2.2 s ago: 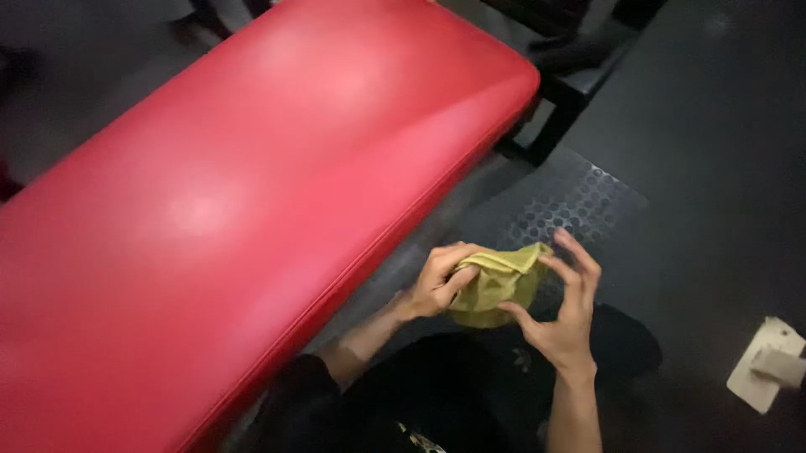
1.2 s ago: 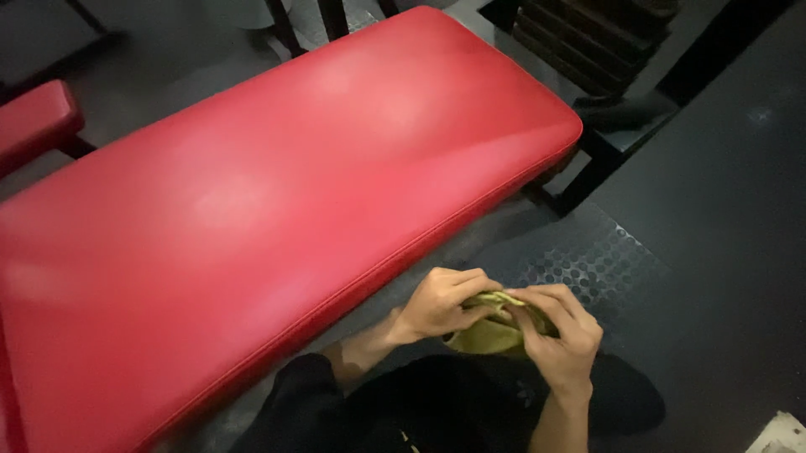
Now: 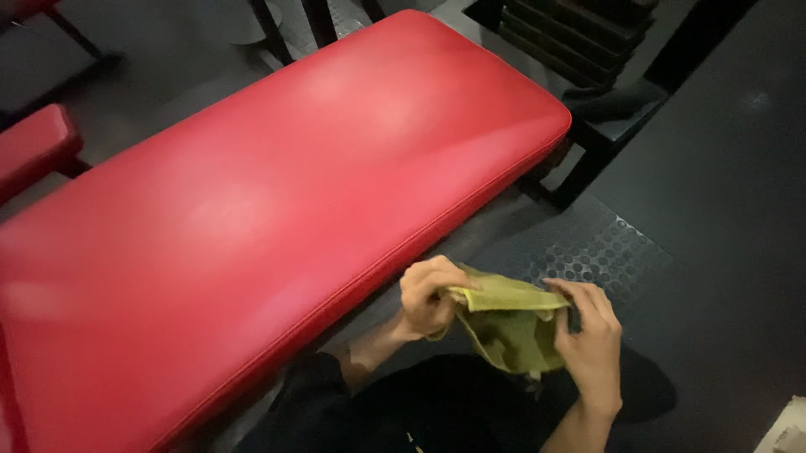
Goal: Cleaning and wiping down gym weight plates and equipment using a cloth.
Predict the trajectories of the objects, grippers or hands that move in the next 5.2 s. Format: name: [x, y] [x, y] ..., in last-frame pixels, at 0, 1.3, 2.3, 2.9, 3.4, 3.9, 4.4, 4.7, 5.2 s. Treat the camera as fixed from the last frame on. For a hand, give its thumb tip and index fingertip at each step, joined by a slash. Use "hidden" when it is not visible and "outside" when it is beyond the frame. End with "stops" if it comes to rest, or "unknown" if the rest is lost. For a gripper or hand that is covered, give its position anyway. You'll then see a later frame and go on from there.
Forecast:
yellow-green cloth: [508, 322] [602, 452] outside outside outside outside outside outside outside
left hand: [466, 283]/[472, 284] [599, 452]/[680, 449] outside outside outside outside outside outside unknown
right hand: [559, 314]/[551, 281] outside outside outside outside outside outside outside outside

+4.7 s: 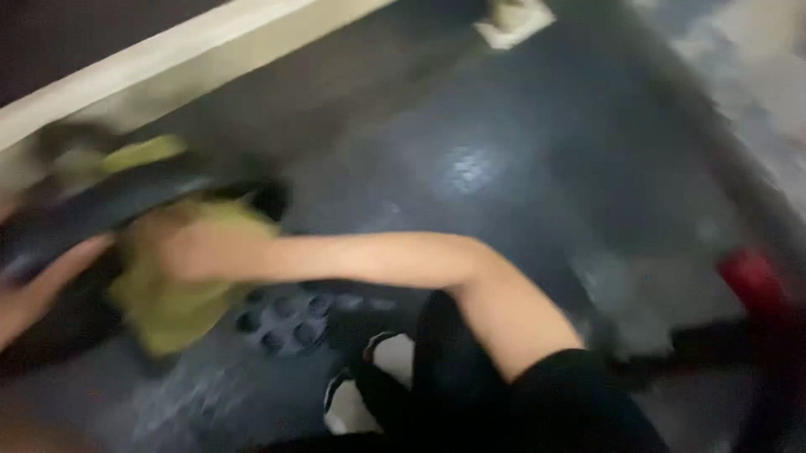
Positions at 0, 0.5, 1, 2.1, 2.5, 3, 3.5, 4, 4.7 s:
yellow-green cloth: [179, 279] [185, 272] [191, 272] [247, 217] [308, 158] [285, 200] [295, 219] [365, 153] [381, 97]
right hand: [149, 257]/[131, 222] [153, 266]/[130, 217] [130, 265]/[147, 226] [283, 209]/[243, 173] [313, 88]/[324, 95] [331, 170]/[306, 52] [340, 234]/[347, 214] [419, 30]/[424, 66] [465, 88]/outside

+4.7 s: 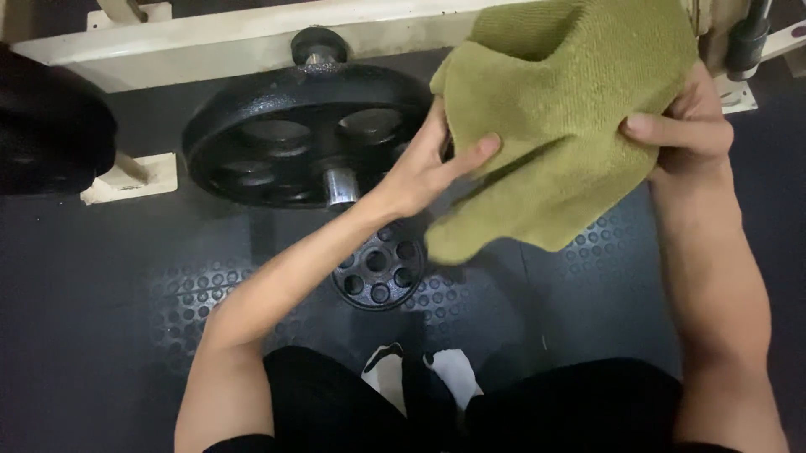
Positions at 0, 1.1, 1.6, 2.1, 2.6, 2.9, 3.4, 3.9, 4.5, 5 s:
yellow-green cloth: [560, 126] [562, 130] [542, 123] [477, 154] [426, 183] [419, 185] [387, 188] [398, 168] [389, 196] [541, 187]
large black weight plate with holes: [317, 141] [317, 141] [317, 141] [317, 141] [317, 141] [317, 141] [379, 158] [373, 159] [391, 169] [373, 210]
left hand: [490, 151]/[477, 89] [480, 146]/[478, 118] [465, 123]/[441, 120] [456, 132]/[443, 116] [423, 141]/[411, 141] [417, 148]/[409, 153] [391, 87]/[377, 85] [391, 82]/[374, 88] [362, 101]/[356, 103] [279, 160]/[264, 194]
right hand: [635, 135]/[628, 46] [670, 73]/[676, 50] [665, 59]/[667, 56] [498, 164]/[568, 126] [418, 211]/[431, 152] [410, 201]/[422, 158] [377, 181]/[390, 154] [402, 148]/[383, 140] [408, 194]/[402, 170] [562, 176]/[540, 138]

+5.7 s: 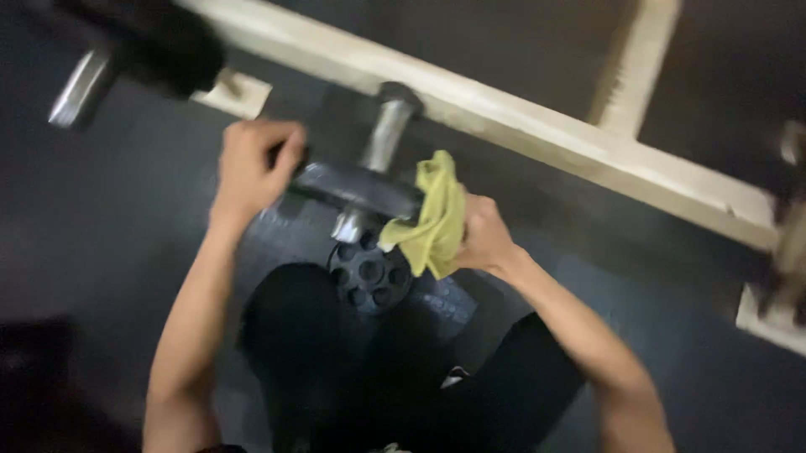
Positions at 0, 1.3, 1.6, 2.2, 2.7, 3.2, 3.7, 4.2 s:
yellow-green cloth: [431, 220] [392, 214] [392, 203] [420, 206] [459, 254] [435, 161] [449, 158] [466, 159]
large black weight plate with holes: [359, 191] [361, 175] [347, 175] [312, 170] [332, 179] [357, 178] [336, 147] [351, 138]
left hand: [301, 137]/[280, 166] [324, 124]/[327, 117] [318, 110]/[319, 111] [387, 151]/[384, 134] [391, 144]/[388, 128] [382, 137]/[385, 122] [313, 111]/[313, 107] [326, 120]/[327, 113]
right hand: [426, 236]/[436, 213] [371, 211]/[407, 191] [388, 190]/[405, 187] [414, 191]/[426, 178] [434, 260]/[506, 219] [403, 186]/[428, 151] [417, 156]/[437, 133] [437, 156]/[457, 138]

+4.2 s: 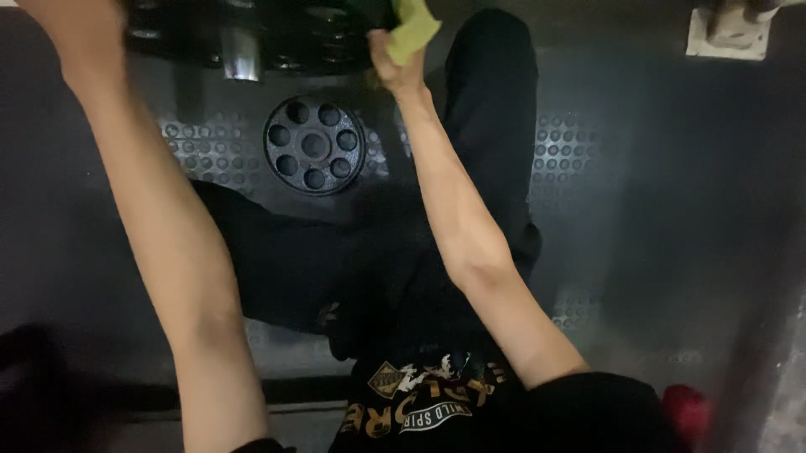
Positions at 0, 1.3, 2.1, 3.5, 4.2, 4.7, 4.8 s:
yellow-green cloth: [412, 30] outside [286, 146] [336, 156] [307, 112] [328, 118] [332, 122]
large black weight plate with holes: [249, 25] [170, 99] [193, 111] [111, 116] [95, 119] [43, 120] [43, 120]
left hand: outside outside outside/[62, 72] outside outside [128, 9]/outside [223, 89]/[181, 22]
right hand: [375, 34]/[395, 2] [246, 93]/[228, 11] [261, 201]/[262, 132] [335, 151]/[329, 132] [271, 152]/[273, 115] [309, 149]/[291, 119] [311, 155]/[294, 130]

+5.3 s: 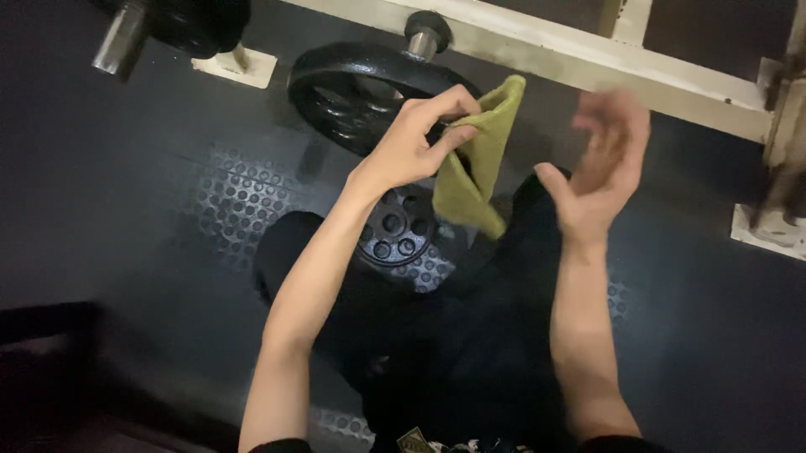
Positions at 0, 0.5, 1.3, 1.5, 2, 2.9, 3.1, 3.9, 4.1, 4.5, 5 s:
yellow-green cloth: [479, 154] [467, 184] [460, 132] [464, 136] [470, 180] [446, 179] [445, 179] [535, 162] [535, 145] [490, 136] [493, 131]
left hand: [474, 133]/[475, 124] [498, 180]/[497, 115] [421, 81]/[421, 65] [429, 90]/[432, 78] [459, 139]/[467, 132] [461, 132]/[471, 129] [461, 134]/[469, 130] [488, 201]/[478, 103] [459, 120]/[460, 110] [428, 81]/[423, 63] [444, 82]/[444, 63]
right hand: [537, 162]/[617, 97] [492, 142]/[508, 103] [541, 128]/[554, 111] [541, 115]/[555, 104] [490, 131]/[503, 124] [482, 132]/[482, 131] [483, 128]/[486, 119] [607, 112]/[618, 103] [635, 93]/[649, 88] [618, 85]/[627, 75] [616, 139]/[618, 92]

